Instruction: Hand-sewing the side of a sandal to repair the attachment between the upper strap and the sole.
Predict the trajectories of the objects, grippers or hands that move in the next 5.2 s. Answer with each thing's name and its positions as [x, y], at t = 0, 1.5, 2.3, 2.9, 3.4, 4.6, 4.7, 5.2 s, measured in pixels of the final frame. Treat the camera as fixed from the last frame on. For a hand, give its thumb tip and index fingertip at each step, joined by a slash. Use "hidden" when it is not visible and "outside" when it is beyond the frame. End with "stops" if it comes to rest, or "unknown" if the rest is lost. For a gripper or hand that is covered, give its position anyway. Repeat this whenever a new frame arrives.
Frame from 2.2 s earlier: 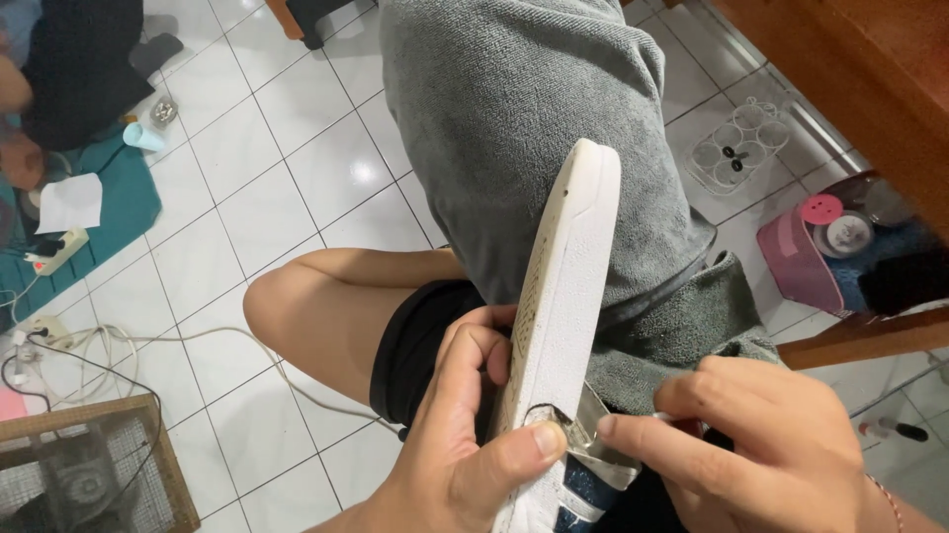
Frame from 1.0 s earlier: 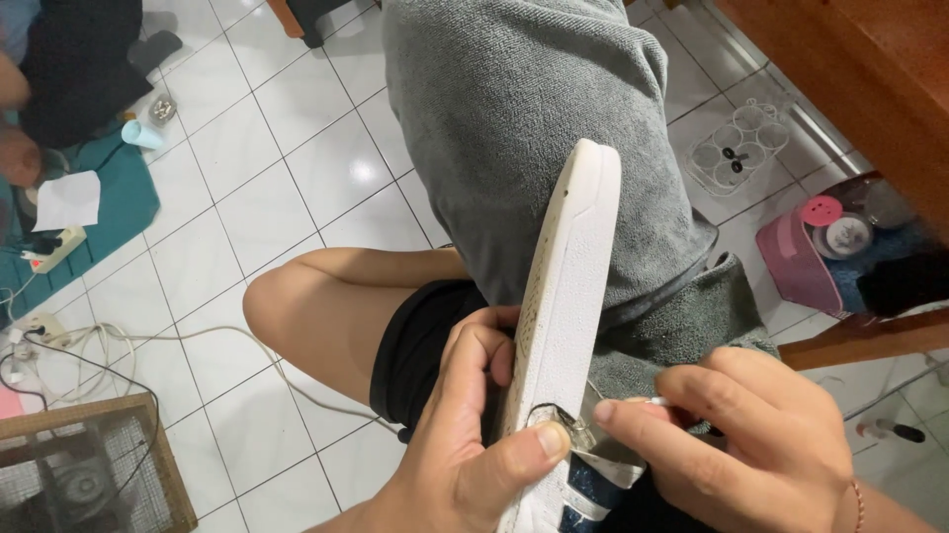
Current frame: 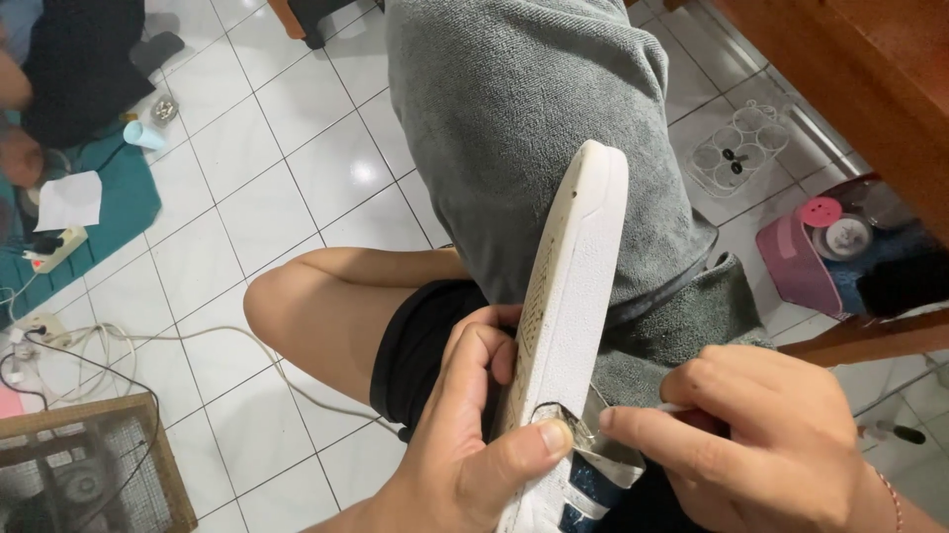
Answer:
thin metal hooked needle tool: [670, 407] [660, 397] [647, 411] [692, 406] hidden hidden hidden hidden
left hand: [546, 436]/[508, 386] [547, 432]/[519, 377] [550, 435]/[509, 383] [548, 429]/[511, 380] [525, 420]/[525, 355] [524, 421]/[525, 352] [526, 420]/[519, 357] [532, 417]/[529, 310]
right hand: [660, 421]/[608, 413] [636, 399]/[608, 404] [620, 429]/[610, 416] [657, 437]/[623, 396] [652, 449]/[610, 407] [634, 449]/[590, 422] stops

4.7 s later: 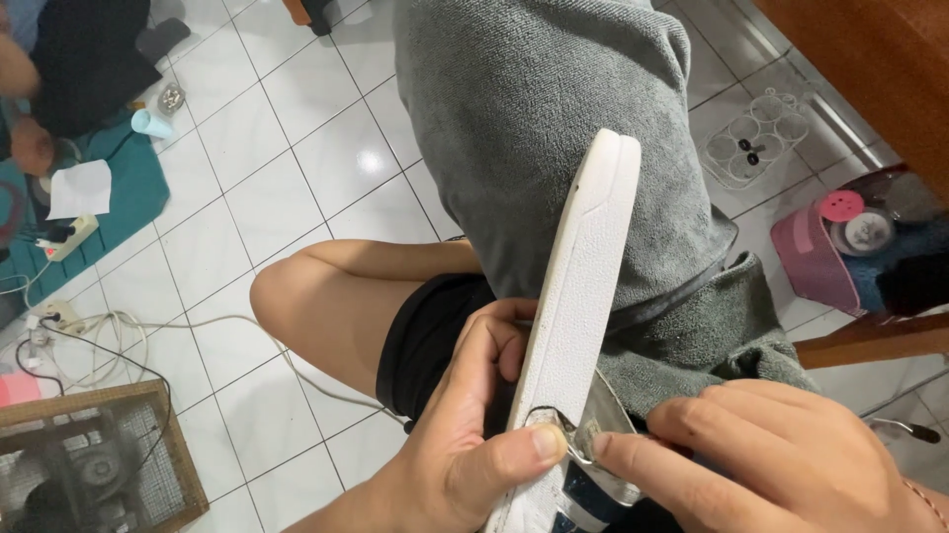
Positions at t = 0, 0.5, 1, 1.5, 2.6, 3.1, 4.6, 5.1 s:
white slide sandal with navy stripes: [560, 378] [558, 376] [566, 379] [564, 377] [583, 386] [578, 383] [578, 377] [587, 380]
thin metal hooked needle tool: hidden hidden hidden hidden hidden [641, 436] [643, 411] hidden
left hand: [543, 438]/[533, 364] [548, 433]/[543, 313] [558, 437]/[539, 330] [547, 447]/[560, 325] [559, 503]/[545, 360] [544, 477]/[566, 358] [530, 449]/[549, 422] [537, 440]/[556, 434]
right hand: [652, 466]/[606, 438] [651, 463]/[610, 431] [676, 461]/[630, 430] [661, 461]/[611, 438] [627, 496]/[603, 457] [595, 453]/[567, 453] [655, 437]/[613, 410] [655, 440]/[606, 387]

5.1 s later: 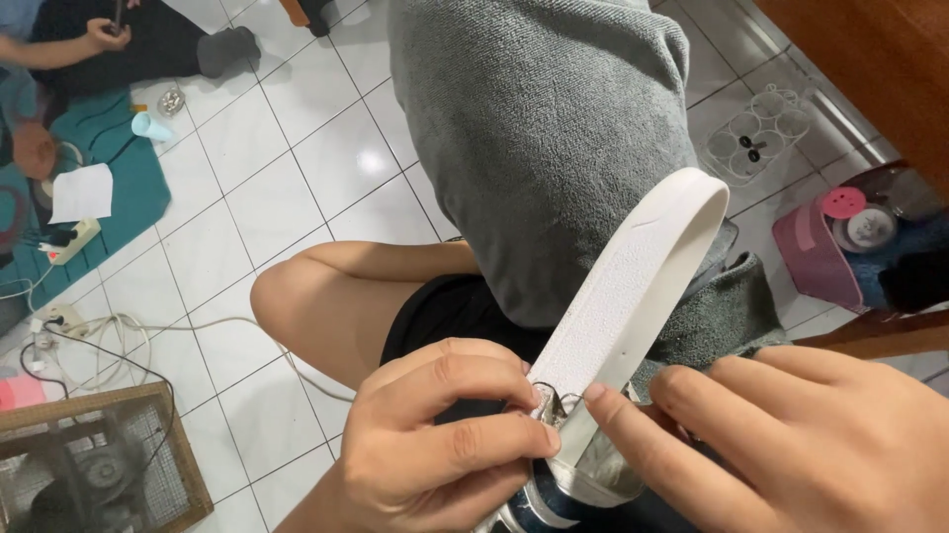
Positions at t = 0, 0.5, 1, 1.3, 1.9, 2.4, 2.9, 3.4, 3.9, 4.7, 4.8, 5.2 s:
white slide sandal with navy stripes: [583, 382] [591, 384] [600, 384] [606, 384] [612, 388] [645, 392] [794, 420] [833, 360] [765, 362] [797, 372] [787, 371] [770, 351]
thin metal hooked needle tool: hidden hidden hidden hidden hidden [826, 410] outside outside [820, 414] outside outside [907, 373]
small gray-green cloth: [724, 318] [724, 318] [724, 318] [724, 318] [724, 318] [724, 318] [724, 318] [724, 318] [847, 407] outside stops
left hand: [532, 443]/[552, 436] [543, 442]/[564, 438] [546, 431]/[569, 435] [550, 428]/[574, 437] [556, 432]/[583, 437] [581, 444]/[627, 453] outside/[792, 459] [787, 466]/[838, 424] [745, 434]/[738, 384] [837, 389]/[792, 390] [828, 392]/[810, 353] [761, 378]/[744, 371]
right hand: [652, 440]/[603, 388] [650, 431]/[612, 397] [658, 440]/[616, 424] [674, 439]/[626, 397] [670, 429]/[646, 423] [761, 401]/[733, 400] outside/[926, 355] outside [811, 423]/[809, 418] outside outside [864, 355]/[859, 349]

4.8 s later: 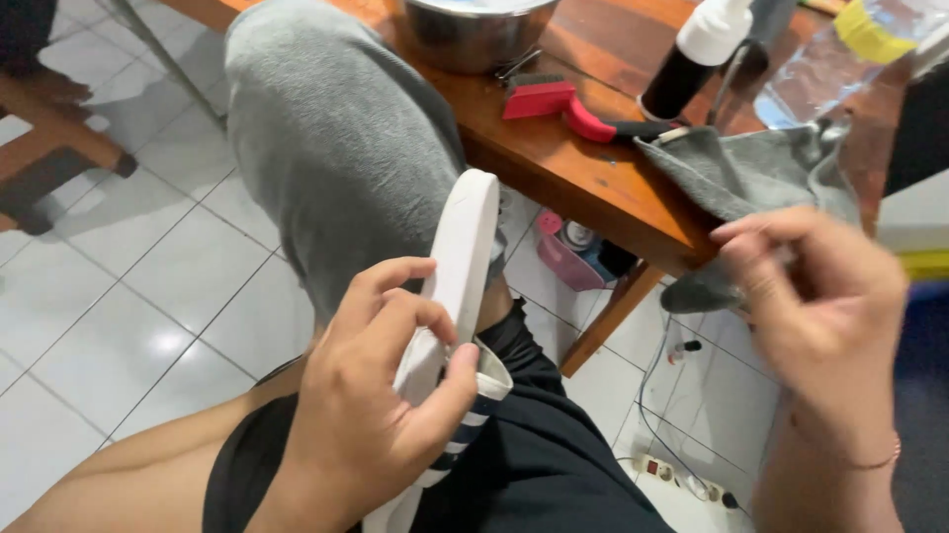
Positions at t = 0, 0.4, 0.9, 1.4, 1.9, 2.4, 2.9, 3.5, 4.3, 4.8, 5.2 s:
thin metal hooked needle tool: [869, 237] [512, 322] [550, 324] [573, 329] [577, 327] [579, 329] [578, 333] [581, 335] [571, 331] [571, 346] [580, 340]
left hand: [463, 356]/[439, 337] [428, 368]/[419, 370] [429, 369]/[420, 370] [441, 374]/[425, 372] [440, 372]/[424, 373] [441, 373]/[425, 374] [442, 381]/[415, 357] [452, 372]/[426, 354] [443, 379]/[415, 362] [452, 382]/[419, 360] [457, 382]/[423, 361]
right hand: [734, 241]/[730, 241] [490, 323]/[487, 321] [501, 349]/[472, 349] [505, 359]/[482, 355] [502, 356]/[479, 352] [502, 359]/[477, 351] [493, 366]/[473, 358] [501, 349]/[477, 347] [509, 361]/[484, 359] [527, 366]/[498, 365] [530, 359]/[497, 356]

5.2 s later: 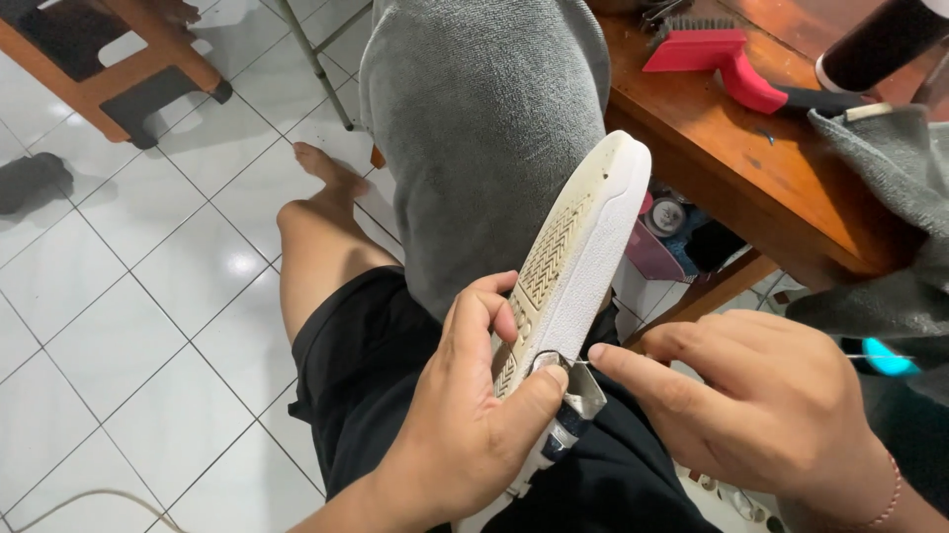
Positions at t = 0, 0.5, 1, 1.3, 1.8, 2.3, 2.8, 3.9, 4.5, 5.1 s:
thin metal hooked needle tool: [712, 357] [724, 366] [735, 368] [732, 364] [743, 367] [745, 369] [758, 371] stops
right hand: [638, 364]/[602, 355] [662, 376]/[603, 362] [663, 406]/[617, 364] [656, 380]/[610, 358] [667, 413]/[620, 369] [675, 397]/[623, 366] [672, 383]/[620, 368] [665, 378]/[623, 368] [680, 394]/[632, 369] [668, 395]/[625, 368]

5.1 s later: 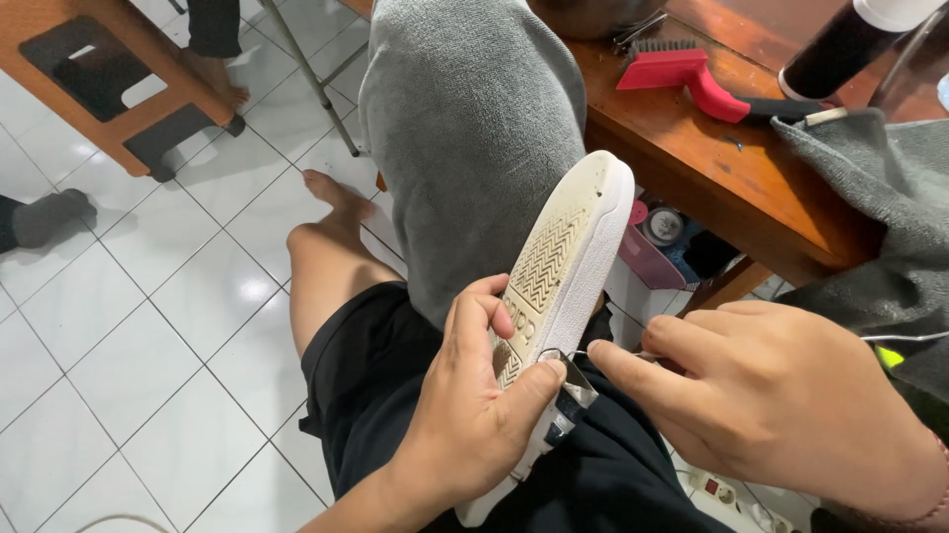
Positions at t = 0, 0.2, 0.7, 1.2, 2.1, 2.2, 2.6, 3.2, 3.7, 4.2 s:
white slide sandal with navy stripes: [544, 338] [547, 340] [546, 337] [548, 339] [543, 337] [542, 339] [535, 344] [530, 343] [515, 326] [533, 311]
thin metal hooked needle tool: [724, 349] [723, 351] [736, 351] [726, 352] [738, 348] [732, 342] [636, 348] [615, 350] [656, 332] [689, 298]
left hand: [549, 367]/[506, 339] [553, 366]/[510, 338] [547, 364]/[505, 337] [549, 366]/[507, 339] [547, 366]/[505, 339] [547, 366]/[505, 338] [537, 348]/[499, 330] [528, 347]/[494, 326] [508, 344]/[501, 303] [457, 340]/[527, 322]
right hand: [648, 377]/[605, 353] [655, 383]/[614, 358] [648, 386]/[624, 365] [656, 382]/[609, 358] [651, 379]/[620, 361] [648, 366]/[625, 353] [567, 382]/[596, 354] [571, 364]/[600, 349] [629, 342]/[637, 328] [695, 294]/[659, 296]

